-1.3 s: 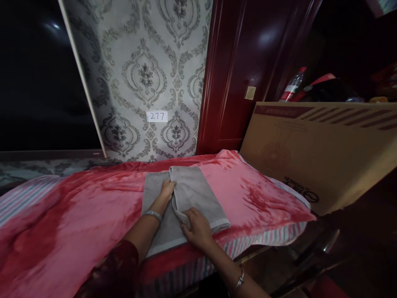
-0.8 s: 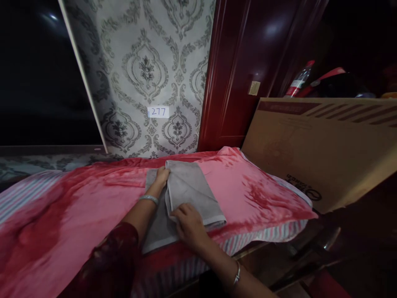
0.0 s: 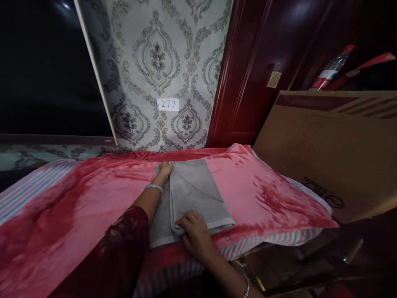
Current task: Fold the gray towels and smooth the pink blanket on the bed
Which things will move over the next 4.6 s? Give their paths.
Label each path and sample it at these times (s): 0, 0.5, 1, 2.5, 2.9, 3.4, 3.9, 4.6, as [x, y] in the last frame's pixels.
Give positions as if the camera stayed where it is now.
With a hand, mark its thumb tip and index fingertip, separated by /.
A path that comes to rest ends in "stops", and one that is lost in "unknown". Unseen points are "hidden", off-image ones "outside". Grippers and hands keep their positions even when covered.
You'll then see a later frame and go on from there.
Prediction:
left hand: [173, 165]/[172, 165] [174, 163]/[172, 165] [173, 161]/[172, 165] [174, 166]/[172, 167] [178, 166]/[176, 165] [181, 171]/[181, 167] [181, 169]/[179, 167] [185, 170]/[183, 167]
right hand: [188, 234]/[175, 225] [179, 229]/[171, 230] [179, 228]/[176, 230] [178, 239]/[174, 230] [183, 233]/[178, 225] [203, 224]/[194, 217] [231, 224]/[220, 208] [237, 223]/[232, 202]

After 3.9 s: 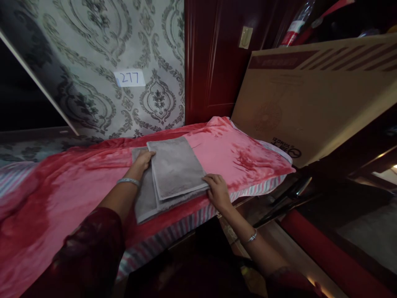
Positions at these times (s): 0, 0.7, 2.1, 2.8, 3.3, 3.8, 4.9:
right hand: [210, 190]/[199, 179] [215, 188]/[210, 172] [214, 190]/[202, 180] [195, 192]/[190, 193] [170, 188]/[167, 173] unknown

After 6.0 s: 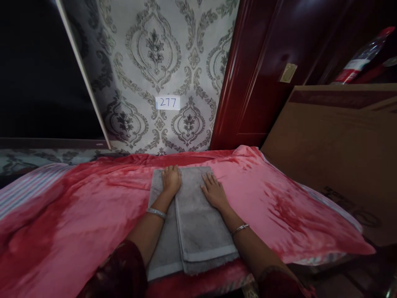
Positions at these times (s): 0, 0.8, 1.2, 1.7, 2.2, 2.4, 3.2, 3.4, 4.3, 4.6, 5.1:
left hand: [179, 173]/[177, 168] [180, 168]/[180, 166] [199, 209]/[196, 187] [196, 246]/[203, 223] [193, 246]/[201, 228] [191, 244]/[199, 229] [185, 235]/[190, 221] [185, 237]/[190, 223] [183, 219]/[189, 212] [191, 187]/[189, 174] [190, 186]/[186, 172]
right hand: [201, 185]/[202, 176] [199, 185]/[201, 175] [203, 184]/[202, 175] [202, 191]/[203, 180] [205, 201]/[206, 188] [211, 219]/[209, 201] [192, 206]/[191, 190] unknown

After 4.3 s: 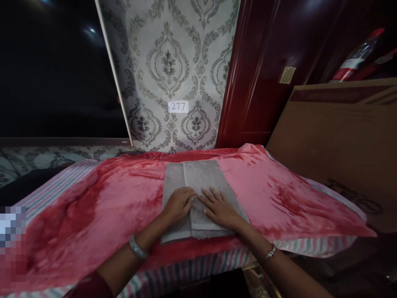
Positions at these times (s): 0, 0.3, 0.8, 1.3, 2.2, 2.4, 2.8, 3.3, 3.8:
left hand: [193, 198]/[198, 195] [200, 176]/[197, 166] stops

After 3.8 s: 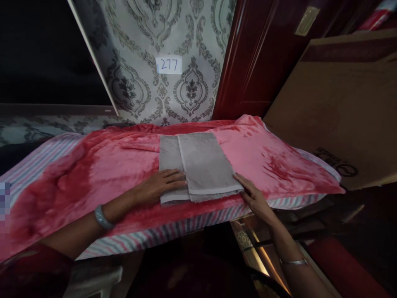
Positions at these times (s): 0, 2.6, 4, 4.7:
gray towel: [197, 166] [189, 175] stops
left hand: [172, 195]/[188, 185] [158, 146]/[158, 150] [159, 155]/[156, 149] [157, 157]/[155, 149]
right hand: [242, 192]/[233, 176] [221, 160]/[219, 163] [168, 168]/[172, 153] [206, 177]/[212, 164]

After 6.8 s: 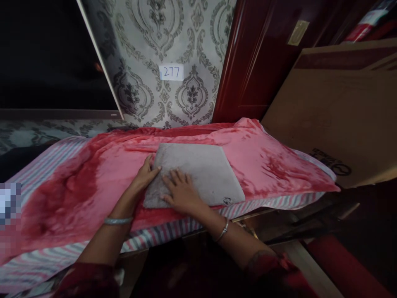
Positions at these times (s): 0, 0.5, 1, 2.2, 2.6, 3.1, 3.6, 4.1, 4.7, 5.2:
right hand: [161, 194]/[164, 175] [204, 190]/[209, 175] [220, 188]/[221, 177] [187, 185]/[186, 169] [163, 179]/[159, 167] [174, 163]/[174, 152] [159, 159]/[159, 150] [163, 153]/[167, 145] [208, 158]/[211, 152] [153, 210]/[159, 184]

